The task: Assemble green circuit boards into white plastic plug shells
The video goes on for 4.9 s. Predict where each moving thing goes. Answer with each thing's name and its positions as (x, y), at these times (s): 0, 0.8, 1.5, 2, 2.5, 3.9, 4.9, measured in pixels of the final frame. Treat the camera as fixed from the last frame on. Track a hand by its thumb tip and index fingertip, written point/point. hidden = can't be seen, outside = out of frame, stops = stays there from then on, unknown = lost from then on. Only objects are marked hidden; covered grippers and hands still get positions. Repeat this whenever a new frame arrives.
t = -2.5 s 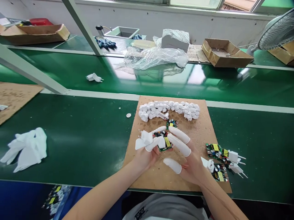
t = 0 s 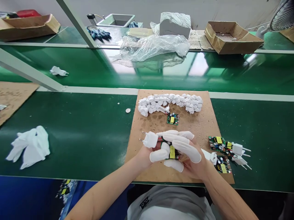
green circuit board with white plug: (165, 147) (158, 140) (186, 85) stops
green circuit board with white plug: (217, 143) (217, 143) (217, 143) (219, 146) (166, 146) (169, 144) (173, 141)
left hand: (167, 150)/(172, 140) (165, 136)/(168, 131) (166, 127)/(169, 123) (172, 151)/(179, 140) (173, 132)/(173, 131) (167, 132)/(173, 126) (177, 142)/(173, 124)
right hand: (165, 160)/(163, 145) (170, 149)/(160, 132) (196, 106)/(192, 105) (217, 148)/(212, 149) (186, 113)/(178, 109) (174, 141)/(166, 133) (172, 143)/(171, 133)

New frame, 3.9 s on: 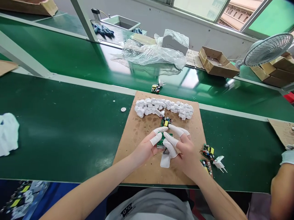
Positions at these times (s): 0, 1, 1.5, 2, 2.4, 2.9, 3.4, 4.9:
left hand: (163, 133)/(167, 129) (170, 143)/(167, 127) (173, 142)/(167, 139) (172, 144)/(169, 141) (167, 139)/(164, 141) (171, 139)/(168, 142) (171, 144)/(170, 141) (167, 142)/(168, 138)
right hand: (167, 142)/(161, 135) (165, 144)/(165, 135) (169, 141)/(167, 132) (168, 141)/(164, 135) (172, 141)/(161, 136) (167, 143)/(163, 136) (172, 139)/(165, 136) (170, 142)/(164, 132)

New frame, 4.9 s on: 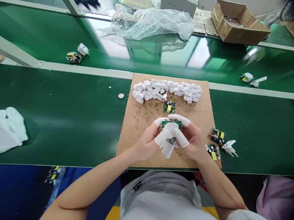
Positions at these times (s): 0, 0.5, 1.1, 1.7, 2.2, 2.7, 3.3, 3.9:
left hand: (170, 129)/(172, 125) (172, 130)/(170, 131) (168, 129)/(169, 131) (168, 125)/(166, 130) (173, 129)/(172, 128) (175, 129)/(172, 130) (171, 123)/(169, 128) (178, 141)/(170, 127)
right hand: (173, 129)/(167, 117) (171, 128)/(169, 123) (169, 129)/(167, 126) (170, 130)/(165, 125) (176, 125)/(169, 118) (173, 130)/(168, 115) (172, 131)/(164, 116) (175, 127)/(164, 118)

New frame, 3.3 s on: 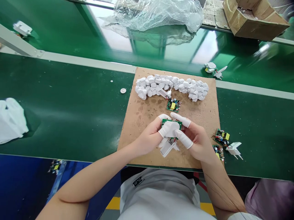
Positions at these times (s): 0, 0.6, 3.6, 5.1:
green circuit board with white plug: (171, 131) (172, 133) (169, 121) (173, 130)
white putty lump: (171, 128) (171, 131) (171, 119) hidden
left hand: (176, 122)/(173, 127) (182, 141)/(174, 126) (178, 126)/(170, 115) (169, 118)/(181, 129)
right hand: (176, 131)/(168, 114) (180, 127)/(168, 116) (204, 146)/(197, 123) (185, 144)/(176, 140)

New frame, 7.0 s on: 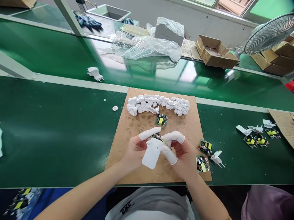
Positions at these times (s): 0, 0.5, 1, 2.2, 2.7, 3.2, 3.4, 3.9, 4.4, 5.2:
green circuit board with white plug: (156, 145) (160, 140) (154, 139) (154, 146) (156, 144) (156, 146) (152, 148) (181, 87) (176, 87) (176, 87)
green circuit board with white plug: (207, 148) (207, 148) (207, 148) (207, 148) (207, 148) (207, 148) (207, 148) (207, 148) (207, 148) (166, 139)
left hand: (163, 149)/(160, 133) (156, 140)/(162, 132) (156, 145)/(161, 140) (160, 146)/(161, 147) (156, 153)/(169, 135) unknown
right hand: (159, 145)/(162, 142) (162, 156)/(165, 133) (159, 157)/(155, 143) (156, 155)/(159, 144) (158, 160)/(157, 143) (155, 152)/(153, 142) (150, 155)/(150, 140) (179, 83)/(177, 87) (201, 144)/(194, 126) (173, 145)/(175, 145)

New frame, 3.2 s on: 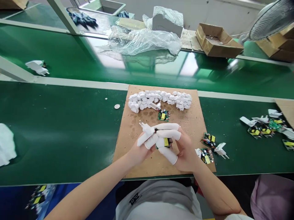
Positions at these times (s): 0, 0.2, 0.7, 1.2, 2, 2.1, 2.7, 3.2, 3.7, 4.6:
green circuit board with white plug: (160, 140) (156, 141) (182, 81) (177, 80) stops
green circuit board with white plug: (210, 141) (210, 141) (210, 141) (210, 141) (169, 134) (164, 133) (163, 131) (164, 128) (168, 135) (167, 137)
right hand: (159, 147)/(156, 137) (155, 149)/(154, 135) (179, 77)/(178, 81) (204, 137)/(197, 120) (176, 139)/(178, 139) (171, 139)/(171, 138) (170, 99)/(173, 99) (177, 101)/(175, 100) (166, 138)/(169, 133) (163, 143)/(158, 136)

